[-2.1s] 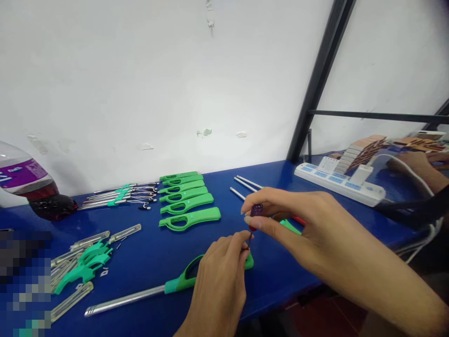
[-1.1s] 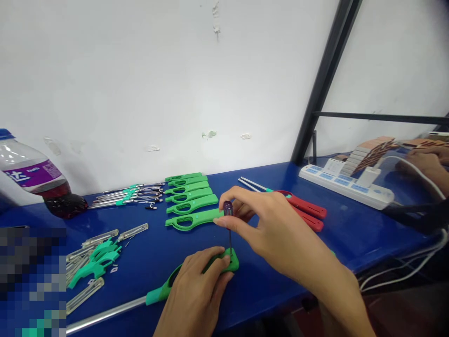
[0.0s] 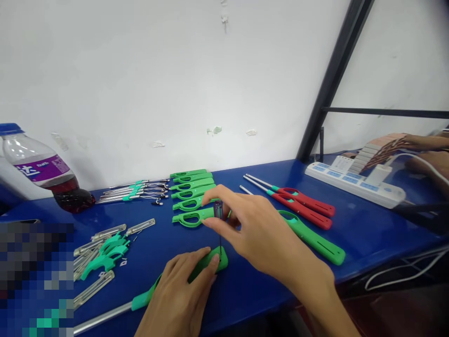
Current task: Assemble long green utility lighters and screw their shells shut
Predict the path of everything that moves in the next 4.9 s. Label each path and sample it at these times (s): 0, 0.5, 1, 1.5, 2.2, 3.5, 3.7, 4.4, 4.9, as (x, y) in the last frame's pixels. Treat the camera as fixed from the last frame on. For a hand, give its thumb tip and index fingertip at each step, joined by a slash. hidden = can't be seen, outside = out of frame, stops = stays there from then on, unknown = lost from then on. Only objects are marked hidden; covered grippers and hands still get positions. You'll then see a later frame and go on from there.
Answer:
small purple-handled screwdriver: (219, 225) (216, 233) (217, 231) (224, 229) (218, 232) (212, 235) (213, 239) (212, 234) (216, 230)
left hand: (205, 274)/(220, 257) (188, 281)/(219, 257) (191, 278)/(220, 258) stops
right hand: (205, 220)/(202, 212) (202, 231)/(194, 227) (206, 221)/(200, 217) (213, 214)/(210, 207) (202, 215)/(215, 235) (208, 215)/(204, 228) (199, 235)/(223, 228) (205, 217)/(195, 219) (199, 219)/(202, 214)

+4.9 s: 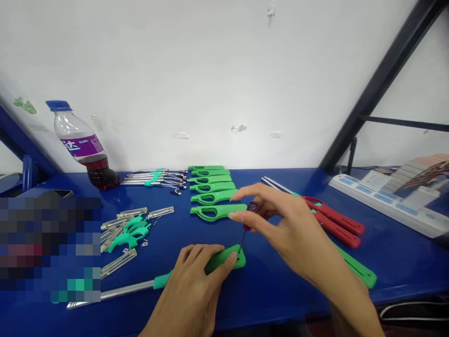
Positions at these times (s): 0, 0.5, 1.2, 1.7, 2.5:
right hand: (230, 213)/(231, 209) (235, 226)/(230, 223) (235, 225)/(228, 219) (238, 223)/(231, 222) (237, 216)/(235, 215)

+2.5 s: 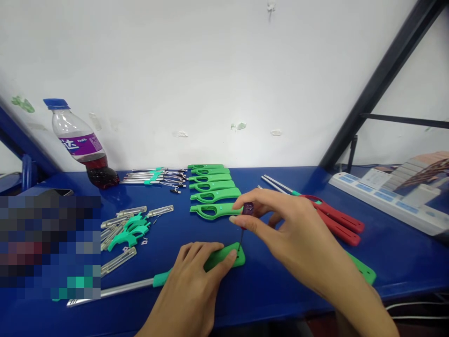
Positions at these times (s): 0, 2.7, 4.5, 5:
long green utility lighter: (175, 273) (296, 226) (269, 227) (269, 227)
small purple-handled screwdriver: (245, 223) (211, 236) stops
green lighter shell cover half: (217, 211) (217, 211) (249, 215) (252, 217)
metal nozzle tube with teal collar and wires: hidden hidden (139, 249) (148, 257)
left hand: (210, 268)/(238, 255) (148, 185)/(148, 176) (115, 260)/(145, 243) (119, 275)/(146, 249)
right hand: (235, 215)/(234, 213) (287, 234)/(282, 220) (255, 223)/(254, 213) (215, 277)/(204, 251)

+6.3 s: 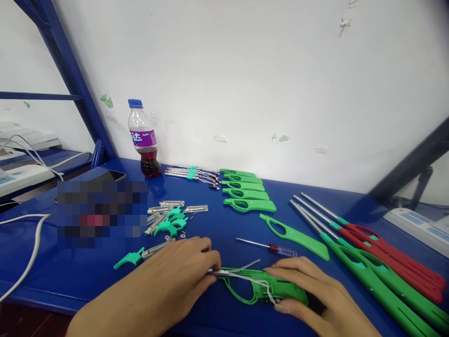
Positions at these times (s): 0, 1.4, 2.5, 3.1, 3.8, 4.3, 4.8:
left hand: (213, 277)/(216, 283) (206, 271)/(210, 278) (201, 266)/(212, 279) (196, 270)/(209, 288) (203, 265)/(210, 287) (197, 266)/(207, 287) (194, 266)/(206, 281)
right hand: (273, 299)/(262, 277) (272, 302)/(269, 290) (271, 301)/(267, 291) (272, 302)/(268, 291) (272, 299)/(268, 289) (274, 304)/(269, 281) (260, 260)/(253, 258)

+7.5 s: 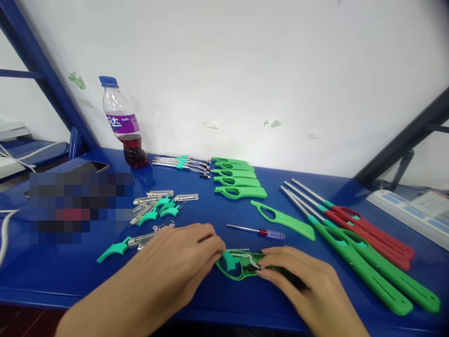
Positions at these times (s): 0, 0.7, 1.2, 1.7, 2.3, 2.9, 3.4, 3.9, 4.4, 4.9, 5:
green lighter shell base half: (250, 266) (255, 267) (256, 268) (257, 269) (256, 272) stops
metal nozzle tube with teal collar and wires: (239, 253) (153, 251) (153, 253) (154, 254) (154, 252) (157, 248) stops
teal plastic trigger: (195, 241) (238, 266) (242, 266) (245, 268) (243, 269) stops
right hand: (262, 269)/(258, 268) (263, 269)/(260, 272) (264, 271)/(260, 273) (269, 267)/(262, 273) (262, 273)/(261, 279) (263, 272)/(267, 286) (263, 276)/(269, 292) (262, 275)/(270, 293) (261, 275)/(267, 291) (260, 282)/(262, 288) (260, 282)/(262, 289)

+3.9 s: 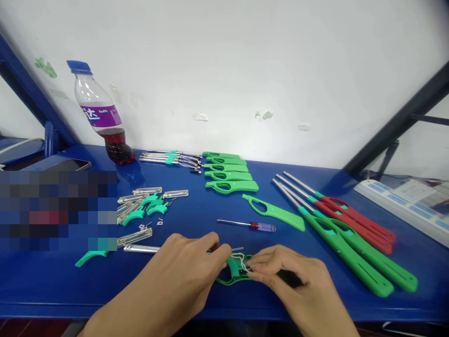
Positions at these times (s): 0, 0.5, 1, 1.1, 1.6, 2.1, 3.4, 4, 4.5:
metal nozzle tube with teal collar and wires: (142, 249) (143, 249) (142, 248) (142, 248) (143, 247) (144, 247) (144, 248) (212, 252) (212, 252)
left hand: (200, 260)/(214, 273) (199, 260)/(216, 273) (196, 262)/(223, 266) (193, 260)/(224, 263) (189, 261)/(226, 260) (192, 259)/(226, 260) (220, 269)/(225, 271) (200, 249)/(205, 264) unknown
right hand: (252, 270)/(259, 287) (251, 269)/(256, 285) (249, 276)/(251, 283) (250, 277)/(251, 284) (250, 273)/(249, 279) stops

